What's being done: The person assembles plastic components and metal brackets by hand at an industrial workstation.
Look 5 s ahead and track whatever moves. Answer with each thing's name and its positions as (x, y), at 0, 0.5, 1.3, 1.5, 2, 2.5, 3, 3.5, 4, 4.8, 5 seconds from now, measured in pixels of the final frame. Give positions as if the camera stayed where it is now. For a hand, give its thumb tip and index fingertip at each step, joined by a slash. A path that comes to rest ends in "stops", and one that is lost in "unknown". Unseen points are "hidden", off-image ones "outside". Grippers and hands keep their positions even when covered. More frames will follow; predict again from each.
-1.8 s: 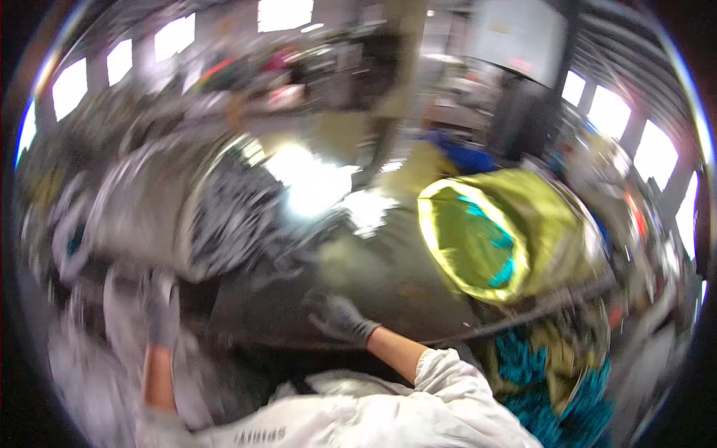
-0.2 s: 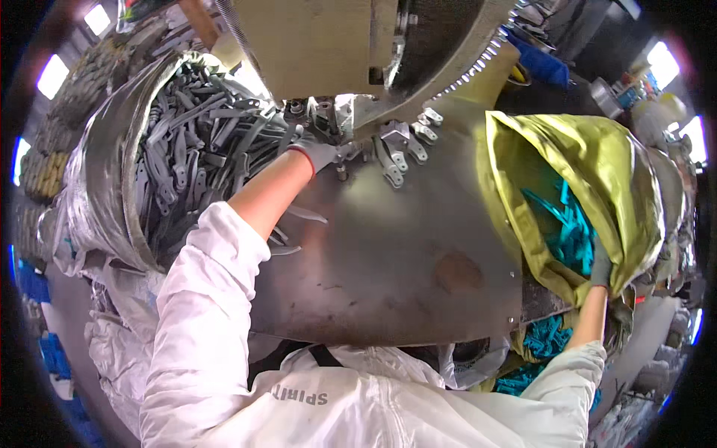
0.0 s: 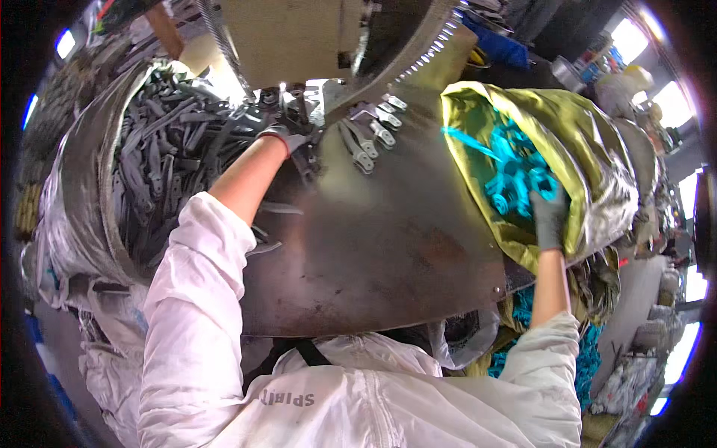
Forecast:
yellow-green woven sack: (543, 174) (551, 80) stops
teal handle frame: hidden hidden hidden hidden hidden hidden (543, 146) (599, 110) (363, 84) (355, 92) (350, 96)
grey lever handle: hidden hidden hidden hidden hidden hidden (301, 76) (289, 65) (303, 51) (296, 75) (307, 80)
grey lever handle: (264, 249) (264, 249) (264, 249) (264, 249) (264, 249) (264, 249) (264, 249) (264, 249) (264, 249) (264, 249) (276, 198)
left hand: (316, 126)/(310, 110) (290, 143)/(293, 134) (285, 144)/(293, 124) (300, 165)/(310, 142) (293, 127)/(298, 112) (289, 112)/(292, 102) (300, 117)/(306, 115) (287, 94)/(295, 122) (326, 82)/(331, 101) (259, 226)/(251, 203) (259, 213)/(258, 192)
right hand: (536, 192)/(551, 177) (483, 176)/(497, 141) (440, 189)/(445, 163) (349, 173)/(346, 123) (351, 105)/(351, 96) (489, 101)/(484, 89) (560, 140)/(549, 146) (601, 147)/(602, 114) (378, 86)/(376, 76) (365, 102)/(363, 89) (367, 109)/(366, 97)

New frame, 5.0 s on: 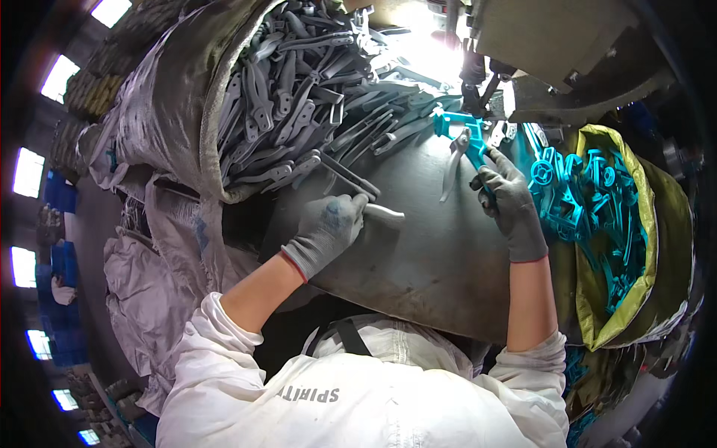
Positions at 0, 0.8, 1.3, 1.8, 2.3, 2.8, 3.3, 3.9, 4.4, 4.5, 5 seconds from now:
teal handle frame: (473, 140) (381, 267) stops
grey lever handle: (454, 164) (397, 282) stops
teal handle frame: hidden (599, 234) (538, 158) (478, 139) (482, 135) (480, 140) (438, 231) stops
grey lever handle: (379, 211) (450, 197) (452, 148) (457, 141) (449, 147) (459, 151) (432, 244) stops
teal handle frame: hidden hidden hidden hidden hidden hidden (592, 187) (484, 135) (476, 133) stops
grey lever handle: (348, 176) (348, 176) (348, 176) (348, 176) (361, 181) (455, 172) (443, 171) (454, 135) (454, 132) (453, 138) (445, 155)
left hand: (360, 219)/(365, 201) (443, 201)/(444, 205) (455, 135)/(456, 146) (460, 145)/(448, 154) (350, 188)/(360, 171) (449, 183)/(436, 163) (437, 182)/(434, 191) (462, 131)/(459, 147) (462, 130)/(456, 148) (462, 138)/(456, 153) (302, 108)/(285, 100)
right hand: (485, 169)/(486, 149) (593, 243)/(597, 228) (534, 197)/(546, 160) (476, 159)/(478, 140) (484, 156)/(488, 135) (479, 170)/(482, 145) (586, 209)/(589, 191) (498, 157)/(501, 137) (485, 158)/(488, 131) stops

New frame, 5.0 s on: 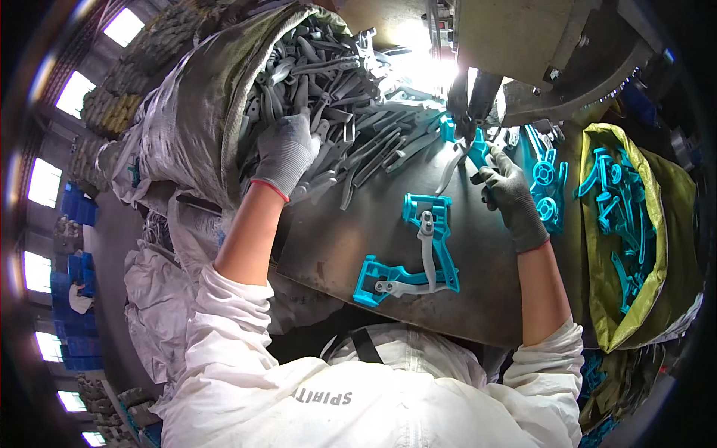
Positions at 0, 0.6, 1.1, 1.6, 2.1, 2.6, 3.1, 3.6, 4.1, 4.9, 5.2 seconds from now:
teal handle frame: (393, 274) (393, 274) (393, 274) (393, 274) (393, 274) (393, 274) (393, 274) (428, 281) (402, 301) hidden hidden
grey lever handle: (409, 289) (409, 289) (409, 289) (409, 289) (409, 289) (409, 289) (409, 289) (427, 296) hidden hidden hidden
teal handle frame: (440, 237) (440, 237) (440, 237) (440, 237) (440, 237) (440, 237) (386, 213) (440, 273) (403, 299) hidden hidden
grey lever handle: (428, 249) (428, 249) (428, 249) (428, 249) (428, 249) (428, 249) (432, 269) (435, 287) hidden hidden hidden
teal handle frame: (477, 148) (477, 155) (435, 231) (435, 231) (435, 231) (435, 231) (450, 239) (434, 270) (398, 291) hidden hidden
grey lever handle: (451, 167) (460, 176) (427, 249) (427, 249) (427, 249) (427, 249) (447, 255) (433, 284) hidden hidden hidden
teal handle frame: hidden hidden (559, 194) (530, 152) (494, 143) (475, 147) (483, 142) (475, 151) (439, 208) hidden hidden
grey lever handle: (300, 103) (357, 140) (453, 181) (459, 143) (458, 145) (457, 154) (453, 157) (449, 174) (432, 234) hidden hidden
left hand: (316, 129)/(300, 122) (368, 123)/(374, 114) (454, 210)/(458, 203) (462, 153)/(462, 159) (461, 146)/(463, 155) (458, 170)/(449, 163) (427, 250)/(437, 227) (407, 296)/(408, 273) (414, 270)/(422, 251) (224, 251)/(220, 246) (287, 215)/(286, 192)
right hand: (485, 167)/(489, 145) (486, 180)/(487, 161) (575, 190)/(565, 178) (537, 180)/(542, 155) (500, 155)/(505, 140) (479, 165)/(479, 148) (483, 159)/(482, 138) (477, 170)/(478, 155) (457, 250)/(458, 215) (634, 243)/(632, 212) (633, 240)/(634, 214)

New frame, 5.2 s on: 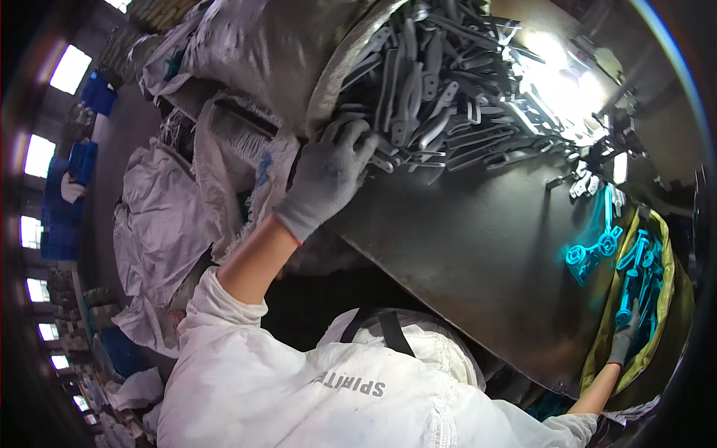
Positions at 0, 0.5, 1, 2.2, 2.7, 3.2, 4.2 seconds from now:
teal handle frame: (630, 293) (623, 266) (586, 218) (604, 207) (578, 183) (567, 181) (503, 256)
grey lever handle: hidden hidden (545, 150) (559, 143) (571, 180) (548, 188) (514, 283)
grey lever handle: hidden hidden hidden hidden hidden (539, 115) (621, 214)
left hand: (365, 165)/(377, 140) (472, 184)/(490, 161) (525, 156)/(528, 142) (546, 137)/(544, 151) (573, 170)/(562, 185) (495, 136)/(493, 91) (566, 210)/(557, 209)
right hand: (629, 320)/(638, 299) (613, 281)/(622, 262) (574, 245)/(593, 220) (599, 224)/(607, 207) (577, 205)/(583, 185) (563, 202)/(569, 184) (572, 226)/(570, 206)

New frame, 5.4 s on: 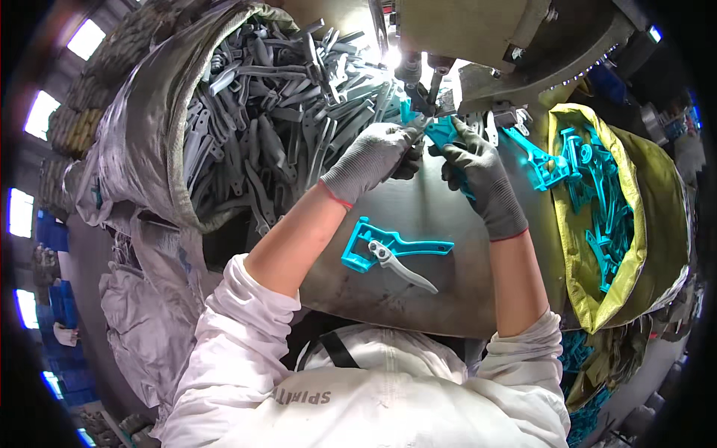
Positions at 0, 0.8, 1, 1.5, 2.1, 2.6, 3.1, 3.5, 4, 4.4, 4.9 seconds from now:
teal handle frame: (441, 132) (434, 136) (430, 144) (380, 251) stops
grey lever handle: (410, 134) (407, 156) (407, 165) (398, 279) stops
teal handle frame: (543, 164) (543, 164) (543, 164) (543, 164) (468, 134) (433, 139) (436, 134) (433, 146) (401, 220) stops
grey lever handle: hidden (342, 105) (348, 111) (424, 175) (406, 143) (403, 152) (407, 152) (406, 173) (409, 250) stops
teal handle frame: hidden hidden hidden hidden hidden hidden hidden hidden (591, 178) (524, 141) (434, 135)
grey lever handle: hidden hidden hidden hidden hidden hidden (366, 137) (395, 141) (406, 179) (405, 141) (403, 149)
left hand: (420, 130)/(419, 148) (351, 114)/(345, 114) (340, 116)/(356, 113) (418, 174)/(431, 181) (414, 132)/(417, 144) (387, 147)/(380, 142) (346, 157)/(342, 143) (389, 153)/(377, 153) (407, 179)/(407, 196) (410, 133)/(415, 144) (410, 142)/(412, 146)
right hand: (447, 148)/(449, 123) (442, 158)/(444, 132) (438, 167)/(436, 144) (489, 148)/(478, 143) (483, 159)/(481, 135) (445, 170)/(444, 141) (452, 168)/(451, 138) (446, 178)/(441, 149) (589, 191)/(586, 180) (530, 170)/(527, 158) (441, 158)/(444, 133)

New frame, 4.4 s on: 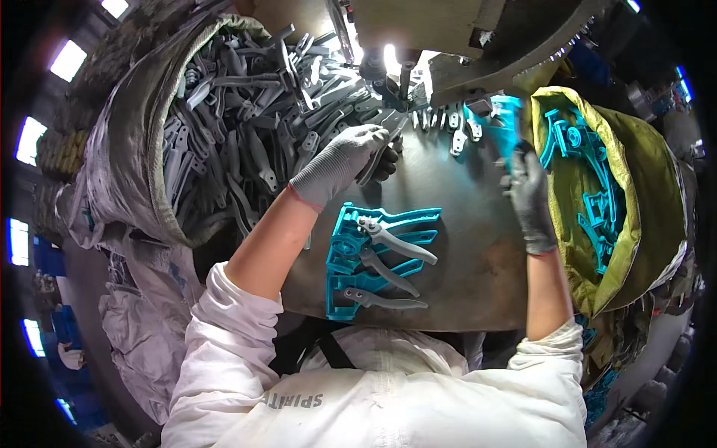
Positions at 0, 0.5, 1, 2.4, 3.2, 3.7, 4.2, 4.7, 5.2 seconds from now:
teal handle frame: (506, 129) (412, 131) (413, 130) (379, 213) (379, 213) (379, 213) (379, 213) hidden hidden
grey lever handle: (382, 140) (381, 147) (386, 152) (385, 228) (385, 228) (385, 228) (385, 228) hidden hidden
teal handle frame: hidden hidden hidden (564, 137) (392, 143) (388, 146) (413, 131) (391, 210) (391, 210)
grey lever handle: hidden hidden (334, 135) (377, 133) (368, 158) (377, 169) (378, 200) (379, 232) (379, 232)
grey lever handle: hidden hidden hidden hidden (275, 260) (287, 259) (395, 160) (378, 136) (386, 134)
teal handle frame: hidden hidden hidden hidden hidden hidden hidden (578, 140) (422, 125)
left hand: (387, 131)/(394, 141) (388, 140)/(392, 144) (343, 155)/(331, 144) (380, 127)/(387, 142) (269, 149)/(272, 140) (288, 272)/(280, 260) (383, 187)/(391, 180) (378, 139)/(385, 155) (395, 128)/(396, 144)
right hand: (515, 158)/(511, 145) (421, 154)/(423, 127) (423, 154)/(425, 130) (559, 164)/(567, 143) (422, 154)/(424, 130) (429, 153)/(427, 132) (426, 169)/(421, 143) (578, 153)/(578, 145) (437, 150)/(433, 122)

